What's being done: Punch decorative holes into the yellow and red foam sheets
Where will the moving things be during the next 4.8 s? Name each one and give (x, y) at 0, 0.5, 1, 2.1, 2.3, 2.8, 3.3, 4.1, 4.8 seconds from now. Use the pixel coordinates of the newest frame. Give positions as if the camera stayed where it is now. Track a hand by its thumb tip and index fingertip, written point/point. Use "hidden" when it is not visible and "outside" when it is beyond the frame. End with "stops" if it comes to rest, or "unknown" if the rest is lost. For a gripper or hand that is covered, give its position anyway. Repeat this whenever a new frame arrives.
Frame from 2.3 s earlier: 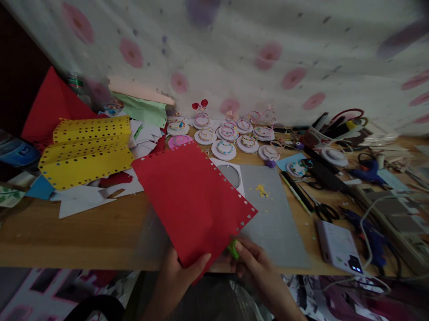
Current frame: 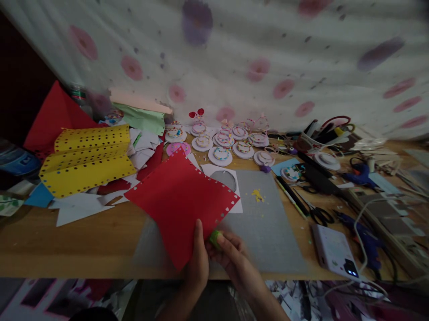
red sheet with punched edges: (181, 202) (182, 203) (185, 206) (192, 205) (195, 209) (197, 209) (198, 211) (197, 211) (193, 206)
small green craft punch: (216, 239) (256, 199) (257, 200) (224, 263) (222, 256) (219, 252) (220, 250) (217, 247) (223, 241)
left hand: (200, 220)/(212, 227) (196, 231)/(202, 226) (201, 234)/(205, 232) (206, 236)/(201, 236) (211, 240)/(206, 236) (206, 235)/(205, 231) (211, 240)/(209, 236) (215, 252)/(214, 246) (192, 239)/(201, 234)
right hand: (221, 237)/(213, 239) (256, 198)/(252, 201) (261, 193)/(253, 194) (224, 272)/(223, 261) (219, 260)/(218, 252) (217, 256)/(216, 249) (218, 253)/(216, 246) (217, 248)/(211, 243) (223, 241)/(219, 240)

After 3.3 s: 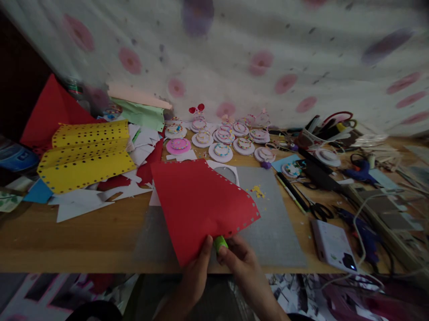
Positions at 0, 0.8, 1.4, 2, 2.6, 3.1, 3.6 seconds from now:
red sheet with punched edges: (198, 207) (197, 207) (193, 201) (192, 195) (191, 198) (190, 199) (194, 204)
small green craft punch: (221, 244) (217, 241) (224, 236) (244, 225) (268, 191) (262, 199) (224, 250)
left hand: (211, 235)/(209, 231) (215, 247)/(214, 240) (192, 234)/(201, 229) (189, 238)/(188, 214) (185, 242)/(186, 222) (195, 229)/(196, 225) (203, 235)/(196, 227)
right hand: (219, 247)/(216, 240) (217, 243)/(212, 238) (223, 235)/(220, 235) (247, 219)/(237, 219) (271, 183)/(257, 192) (266, 193)/(253, 194) (226, 246)/(221, 251)

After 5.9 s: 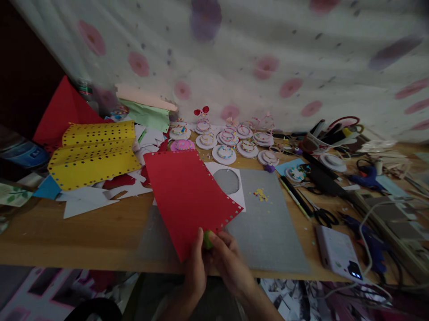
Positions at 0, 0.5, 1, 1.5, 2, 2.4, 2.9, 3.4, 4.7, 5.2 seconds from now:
red sheet with punched edges: (189, 200) (189, 195) (189, 190) (191, 190) (199, 194) (199, 194) (197, 194) stops
small green craft punch: (208, 239) (244, 218) (237, 227) (229, 237) (208, 245) (208, 238) (204, 236) (201, 236) (276, 191) (268, 191)
right hand: (211, 233)/(207, 240) (247, 212)/(238, 216) unknown

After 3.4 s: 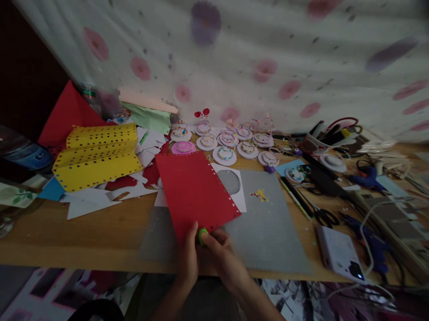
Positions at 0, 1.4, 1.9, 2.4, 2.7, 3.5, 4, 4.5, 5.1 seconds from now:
red sheet with punched edges: (195, 194) (194, 193) (194, 193) (194, 192) (200, 186) (208, 186) stops
small green craft punch: (202, 235) (276, 191) (268, 191) (263, 196) (250, 216) (209, 240) (209, 235) stops
left hand: (194, 223)/(198, 222) (194, 216)/(193, 208) (194, 219)/(200, 215) (178, 210)/(183, 211) (191, 209)/(192, 206) (202, 220)/(201, 228) (200, 221)/(201, 228) stops
right hand: (203, 233)/(199, 233) (279, 180)/(263, 190) (272, 184)/(258, 189) (266, 188)/(262, 203) (251, 214)/(244, 215) (210, 239)/(204, 240) (210, 238)/(206, 237) stops

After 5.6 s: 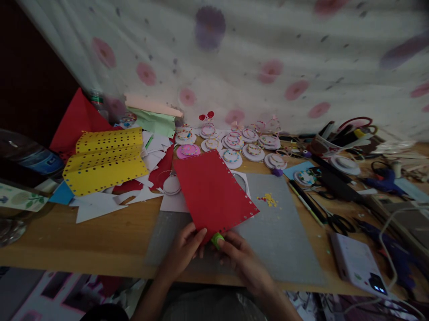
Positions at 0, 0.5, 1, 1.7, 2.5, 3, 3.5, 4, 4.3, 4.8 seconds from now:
red sheet with punched edges: (214, 192) (209, 192) stops
small green craft punch: (217, 240) (217, 237) (216, 238) (210, 234) (250, 228) (271, 203) (258, 221) (216, 248) stops
left hand: (207, 230)/(209, 233) (207, 231)/(211, 235) (209, 232)/(211, 236) (221, 228)/(221, 229) (205, 217)/(204, 211) (205, 217)/(207, 212) (207, 223)/(212, 233) (209, 232)/(207, 245) stops
right hand: (219, 240)/(215, 239) (217, 235)/(214, 232) (216, 236)/(214, 233) (213, 233)/(211, 237) (253, 222)/(242, 221) (273, 196)/(261, 204) (262, 215)/(253, 211) (216, 250)/(212, 246) (214, 250)/(210, 245) (215, 246)/(210, 247)

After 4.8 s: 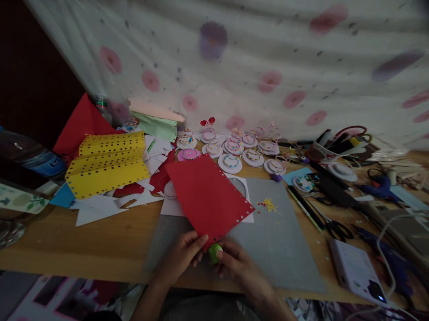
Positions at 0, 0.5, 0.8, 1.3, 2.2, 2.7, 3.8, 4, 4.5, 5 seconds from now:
small green craft punch: (214, 252) (215, 250) (215, 252) (214, 252) (215, 248) (210, 249) (212, 249) (212, 246) (209, 244) (245, 239)
left hand: (209, 235)/(206, 249) (208, 233)/(205, 248) (208, 233)/(205, 248) (208, 234)/(205, 248) (210, 238)/(203, 258) (206, 227)/(199, 247) (208, 229)/(201, 251) (219, 240)/(209, 258) (215, 236)/(207, 259) (202, 221)/(203, 249)
right hand: (217, 251)/(211, 252) (220, 245)/(212, 248) (219, 250)/(211, 248) (218, 249)/(210, 249) (216, 245)/(210, 245) (209, 251)/(205, 245) (213, 247)/(210, 246) (215, 247)/(212, 247) (210, 247)/(209, 249) (246, 235)/(244, 241)

